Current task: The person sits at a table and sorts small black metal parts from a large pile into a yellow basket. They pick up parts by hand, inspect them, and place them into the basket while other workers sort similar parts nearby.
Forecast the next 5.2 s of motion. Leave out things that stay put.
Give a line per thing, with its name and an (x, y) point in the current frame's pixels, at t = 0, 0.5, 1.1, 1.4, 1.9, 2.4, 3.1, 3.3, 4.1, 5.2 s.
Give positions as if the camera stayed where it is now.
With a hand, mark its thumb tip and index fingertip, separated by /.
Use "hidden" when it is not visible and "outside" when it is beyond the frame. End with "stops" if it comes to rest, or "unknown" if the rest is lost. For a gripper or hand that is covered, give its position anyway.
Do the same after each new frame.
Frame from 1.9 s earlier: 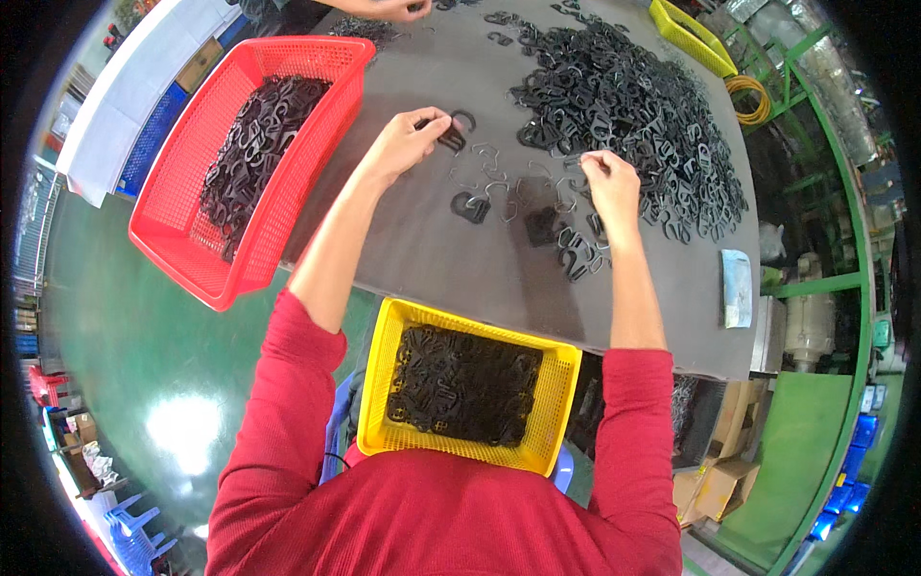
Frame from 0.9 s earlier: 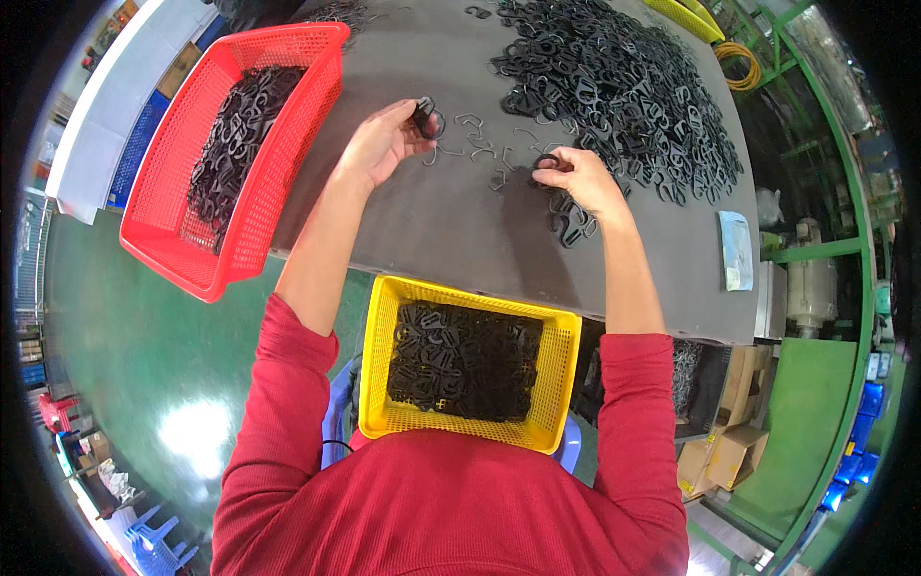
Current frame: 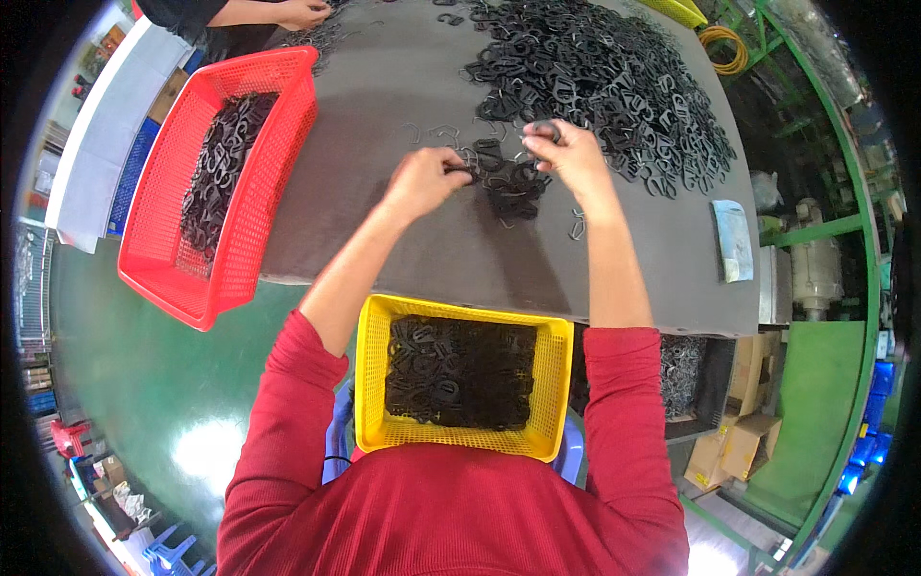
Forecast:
black plastic hook: (547, 131) (606, 169) hidden hidden hidden hidden hidden hidden hidden hidden
black plastic hook: hidden hidden hidden hidden (504, 140) (457, 124) hidden hidden hidden hidden
black plastic hook: hidden hidden hidden hidden (582, 150) (599, 161) (628, 181) (634, 182) (641, 193) (605, 196)
black plastic hook: hidden hidden hidden hidden hidden (540, 155) (587, 159) (610, 174) (610, 174) (581, 172)
left hand: (469, 177)/(461, 169) (434, 154)/(431, 144) (492, 156)/(484, 139) (492, 260)/(499, 237) (499, 140)/(496, 129) (445, 105)/(460, 114) (548, 187)/(548, 140) (557, 194)/(562, 150) (527, 331)/(532, 310) (559, 178)/(560, 174)
right hand: (532, 142)/(532, 135) (580, 128)/(588, 142) (572, 148)/(580, 152) (529, 266)/(531, 246) (567, 154)/(571, 144) (548, 164)/(560, 155) (600, 149)/(600, 149) (611, 151)/(616, 157) (626, 153)/(621, 159) (595, 148)/(584, 157)

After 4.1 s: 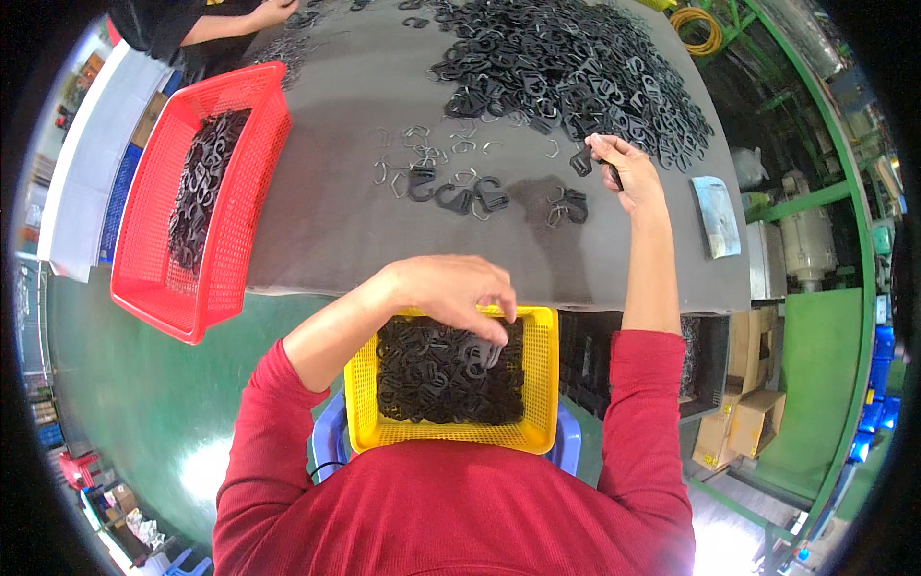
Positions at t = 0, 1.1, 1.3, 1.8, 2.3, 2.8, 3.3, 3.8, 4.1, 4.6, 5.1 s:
black plastic hook: (420, 181) (420, 181) (420, 181) hidden hidden hidden (405, 165) hidden hidden hidden hidden
black plastic hook: (614, 176) (576, 181) (580, 181) (570, 183) (572, 180) hidden hidden hidden hidden hidden hidden
black plastic hook: (581, 160) (549, 160) (552, 158) (534, 161) (526, 170) hidden hidden hidden hidden hidden hidden
left hand: (507, 321)/(511, 300) (527, 167)/(528, 163) (529, 164)/(524, 162) (515, 147)/(517, 149) (504, 159)/(503, 148) (460, 159)/(465, 145) (405, 139)/(411, 151) (448, 198)/(437, 184) (445, 318)/(446, 306) (373, 196)/(383, 190) (426, 141)/(403, 112)
right hand: (595, 137)/(591, 144) (561, 134)/(552, 144) (563, 134)/(553, 144) (551, 135)/(539, 142) (546, 142)/(541, 140) (505, 234)/(505, 230) (571, 199)/(583, 181) (492, 203)/(515, 194) (491, 294)/(501, 273) (423, 186)/(444, 172) (523, 191)/(552, 159)

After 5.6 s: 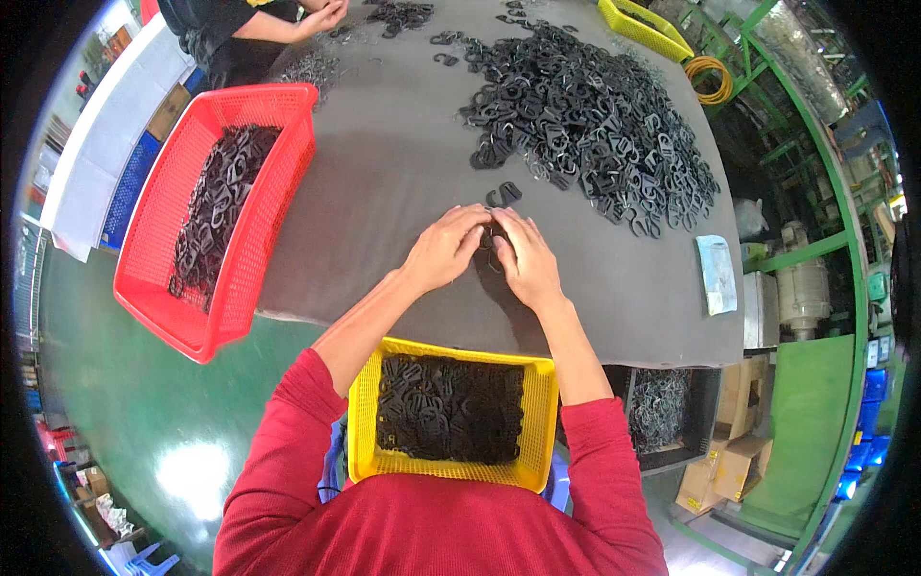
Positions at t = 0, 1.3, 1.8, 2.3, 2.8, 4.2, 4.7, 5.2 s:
black plastic hook: (504, 194) (374, 173) hidden hidden hidden hidden hidden hidden
left hand: (477, 226)/(486, 210) (360, 168)/(370, 164) (461, 428)/(462, 420) (448, 167)/(440, 142) (519, 102)/(517, 95) (413, 140)/(414, 131) (436, 141)/(449, 130) (405, 130)/(412, 126)
right hand: (503, 235)/(502, 208) (506, 225)/(507, 198) (676, 324)/(685, 306) (641, 308)/(659, 288) (494, 179)/(557, 131) (451, 218)/(467, 184) (533, 181)/(532, 168) (550, 182)/(541, 165)

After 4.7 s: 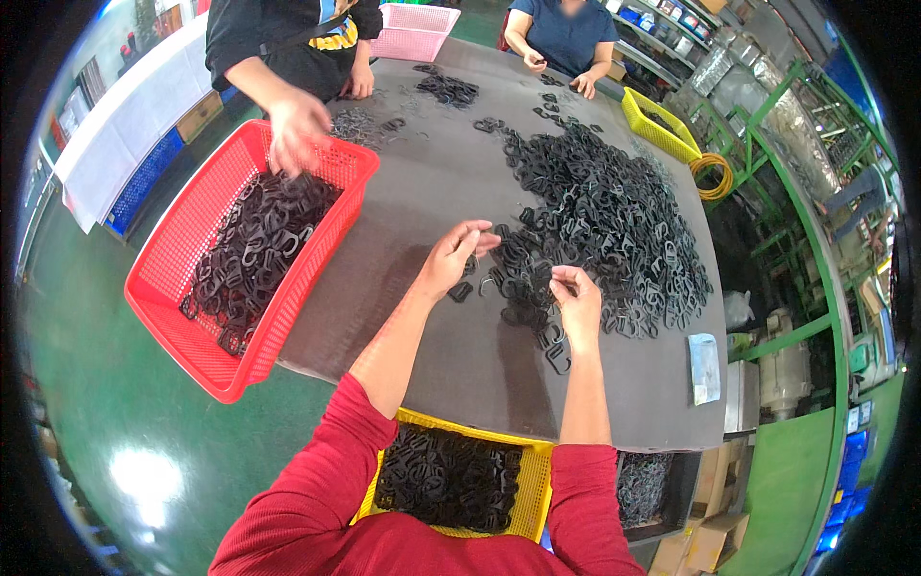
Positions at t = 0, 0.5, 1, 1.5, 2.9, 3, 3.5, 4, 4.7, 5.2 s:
black plastic hook: hidden (453, 254) (453, 254) (434, 236) hidden hidden hidden hidden hidden hidden
black plastic hook: hidden hidden hidden hidden (462, 295) (462, 295) (426, 278) hidden hidden hidden
black plastic hook: hidden hidden hidden hidden hidden hidden (553, 306) (536, 317) (511, 331) hidden
left hand: (476, 235)/(488, 226) (450, 218)/(455, 214) (436, 223)/(434, 213) (449, 239)/(442, 226) (452, 398)/(458, 384) (463, 336)/(466, 317) (423, 259)/(431, 266) (455, 352)/(442, 318) (448, 363)/(442, 348) (518, 267)/(521, 256)
right hand: (554, 283)/(555, 270) (569, 285)/(563, 269) (518, 238)/(528, 231) (490, 231)/(516, 219) (481, 454)/(478, 438) (492, 400)/(491, 376) (567, 289)/(555, 282) (507, 273)/(517, 274) (504, 345)/(517, 332) (548, 278)/(550, 274)

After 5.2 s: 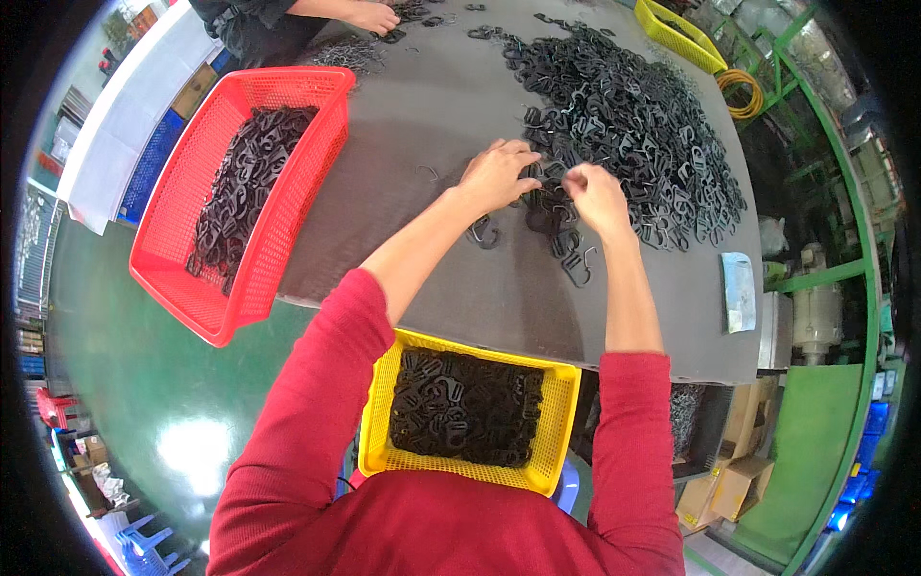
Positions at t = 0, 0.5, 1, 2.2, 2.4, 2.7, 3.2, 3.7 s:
black plastic hook: hidden hidden hidden (643, 185) (642, 174) (645, 247) (624, 255) (606, 262)
left hand: (533, 170)/(536, 159) (520, 150)/(523, 134) (517, 136)/(503, 131) (532, 281)/(544, 269) (553, 215)/(563, 195) (500, 152)/(493, 134) (502, 141)/(501, 134) (527, 161)/(521, 136)
right hand: (568, 183)/(571, 179) (582, 169)/(586, 167) (592, 170)/(597, 170) (640, 177)/(635, 182) (644, 166)/(638, 162) (633, 212)/(631, 218) (614, 233)/(621, 240) (604, 265)/(620, 259)

